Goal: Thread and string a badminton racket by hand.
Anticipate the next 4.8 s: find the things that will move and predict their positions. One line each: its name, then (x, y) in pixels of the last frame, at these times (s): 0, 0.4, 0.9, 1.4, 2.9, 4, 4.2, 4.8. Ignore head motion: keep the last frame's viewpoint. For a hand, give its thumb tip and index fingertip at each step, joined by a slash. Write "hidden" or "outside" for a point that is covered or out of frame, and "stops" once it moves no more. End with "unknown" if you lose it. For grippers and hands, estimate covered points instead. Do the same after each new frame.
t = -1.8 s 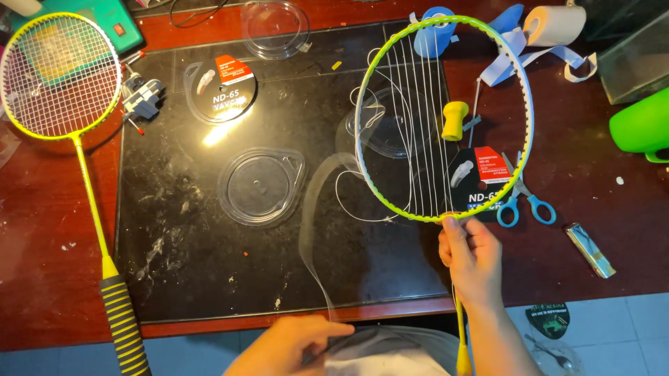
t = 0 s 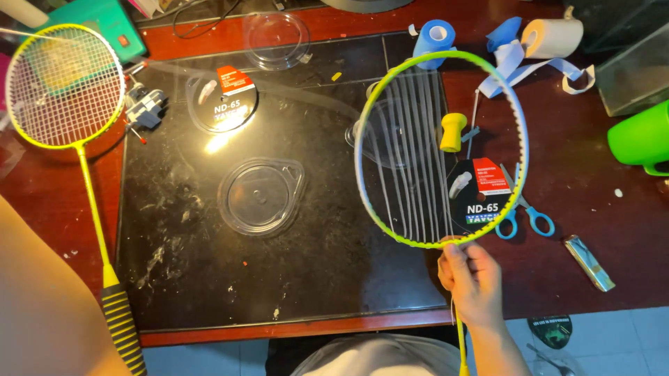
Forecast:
white racket string: (209, 78) (296, 195) (345, 170) (349, 149) (356, 199) (324, 169) (334, 165) (342, 181)
left hand: (44, 46)/(70, 63) (250, 228)/(242, 191) (356, 235)/(358, 226) (320, 123)/(312, 96) (375, 235)/(377, 224) (378, 233)/(364, 239) (379, 240)/(375, 240) (329, 251)/(328, 249)

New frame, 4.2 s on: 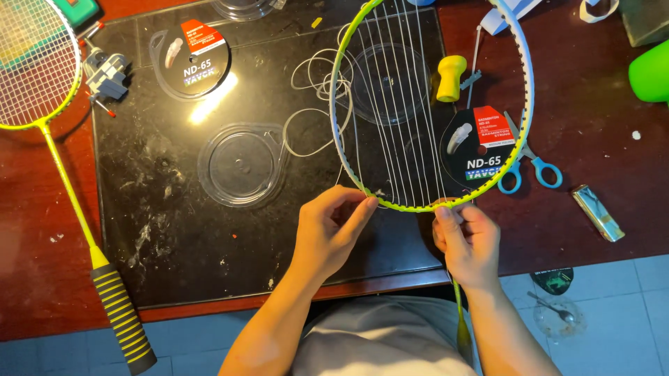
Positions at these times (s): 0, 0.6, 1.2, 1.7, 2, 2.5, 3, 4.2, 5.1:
partly strung yellow-green and white badminton racket: (432, 96) (434, 94) (441, 100) (436, 100) (440, 97) (437, 97) (427, 101) (459, 67) (428, 34)
white racket string: (319, 120) (326, 139) (228, 164) (253, 194) (265, 209) (282, 229) (311, 230) (323, 234) (291, 201)
left hand: (373, 202)/(368, 202) (315, 219)/(314, 216) outside unknown
right hand: (442, 212)/(436, 214) (445, 213)/(439, 215) (447, 214)/(440, 216) (445, 212)/(437, 216) (448, 211)/(439, 212) (445, 212)/(439, 215) (440, 211)/(435, 216) (461, 205)/(451, 201) (434, 207)/(425, 205)

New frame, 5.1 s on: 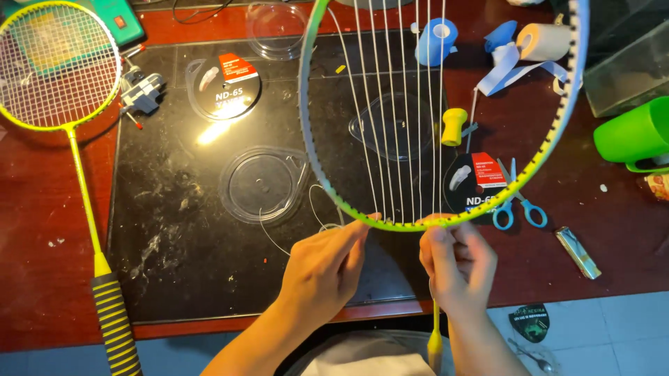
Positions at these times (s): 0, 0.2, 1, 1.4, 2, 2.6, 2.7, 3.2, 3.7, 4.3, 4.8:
partly strung yellow-green and white badminton racket: (442, 89) (397, 86) (396, 95) (373, 97) (382, 97) (382, 96) (383, 97) (391, 96) (390, 97) (393, 98) (398, 95)
white racket string: (319, 214) (318, 201) (333, 233) (349, 244) (368, 269) (367, 265) (367, 266) (367, 266) (364, 271) (364, 270) (365, 265)
left hand: (362, 241)/(371, 216) (358, 237)/(369, 211) (336, 254)/(339, 256) (358, 265)/(355, 259) (349, 238)/(341, 233) (342, 217)/(335, 197) (351, 217)/(349, 189) (340, 191)/(339, 187) (344, 207)/(348, 207) (348, 204)/(349, 207) (350, 198)/(343, 191)
right hand: (437, 230)/(429, 229) (422, 217)/(441, 214) (369, 242)/(368, 226) (357, 237)/(352, 233) (357, 234)/(353, 229) (361, 228)/(359, 223) (360, 228)/(359, 223) (361, 234)/(357, 229) (362, 242)/(356, 226) (363, 244)/(357, 233) (366, 248)/(356, 231)

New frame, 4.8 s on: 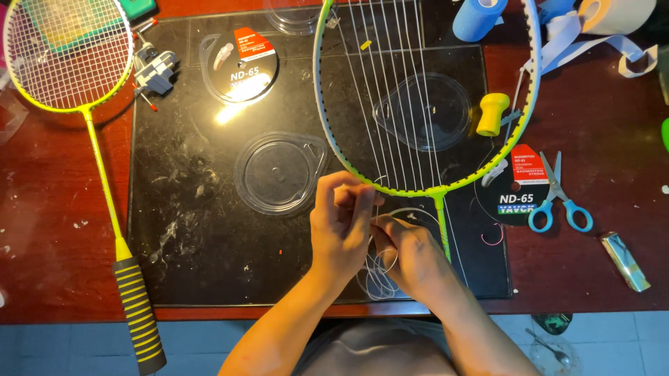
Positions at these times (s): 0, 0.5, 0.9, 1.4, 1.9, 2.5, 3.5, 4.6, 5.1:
partly strung yellow-green and white badminton racket: (428, 75) (433, 75) (428, 87) (416, 96) (423, 104) (427, 109) (431, 106) (445, 99) (439, 103)
white racket string: (380, 263) (377, 265) (382, 247) (379, 230) (376, 222) (374, 224) (371, 230) stops
left hand: (367, 192)/(359, 184) (375, 186)/(370, 176) (378, 194)/(373, 184) (371, 194)/(366, 185) (367, 193)/(365, 185) (368, 196)/(365, 187) (371, 197)/(368, 187) (370, 190)/(368, 183) (349, 172)/(347, 163)
right hand: (381, 242)/(372, 225) (384, 254)/(382, 233) (429, 215)/(433, 203) (434, 208)/(428, 202) (425, 217)/(426, 205) (421, 219)/(429, 209) (405, 218)/(429, 213) (397, 222)/(428, 223) (404, 228)/(432, 236)

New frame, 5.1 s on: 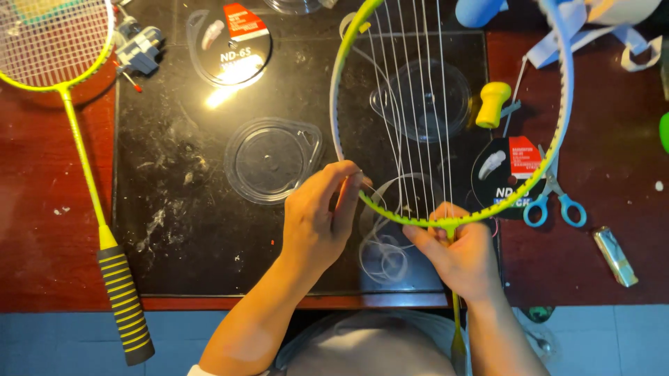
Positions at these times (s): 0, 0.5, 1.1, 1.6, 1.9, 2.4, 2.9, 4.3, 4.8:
partly strung yellow-green and white badminton racket: (452, 100) (449, 119) (439, 129) (439, 133) (440, 131) (439, 130) (438, 133) (428, 138) (433, 142)
white racket string: (385, 245) (383, 236) (376, 238) (363, 237) (362, 237) (360, 235) (361, 239) (367, 252) (372, 254)
left hand: (357, 178)/(356, 169) (347, 111)/(347, 101) (343, 118)/(307, 104) (336, 111)/(313, 84) (339, 121)/(319, 83) (335, 120)/(318, 93) (331, 121)/(316, 98) (336, 127)/(327, 107) (334, 130)/(330, 107)
right hand: (409, 232)/(437, 241) (411, 246)/(432, 250) (408, 250)/(431, 254) (412, 253)/(435, 258) (412, 250)/(436, 252) (408, 250)/(433, 251) (409, 251)/(431, 254) (353, 142)/(353, 124) (354, 127)/(362, 122)

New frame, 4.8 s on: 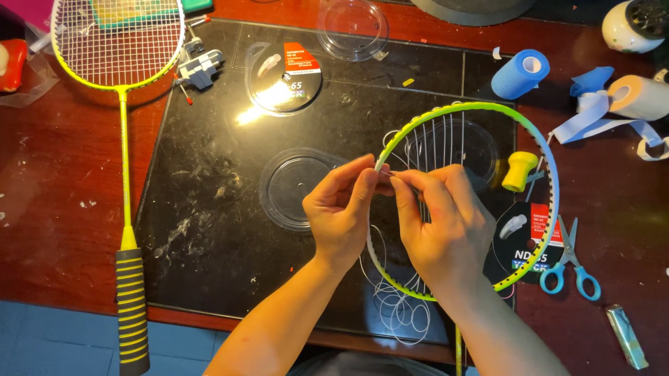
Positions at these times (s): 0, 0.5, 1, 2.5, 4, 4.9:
partly strung yellow-green and white badminton racket: (462, 203) (458, 198) (470, 188) (472, 193) stops
white racket string: (398, 298) (395, 289) (407, 282) (395, 284) (388, 284) (386, 285)
left hand: (374, 179)/(372, 159) (358, 165)/(367, 161) (311, 145)/(318, 146) (366, 179)/(369, 172) (364, 176)/(365, 167) (367, 181)/(366, 170)
right hand: (396, 179)/(405, 177) (501, 279)/(512, 285) (448, 283)/(433, 285) (454, 290)/(436, 296) stops

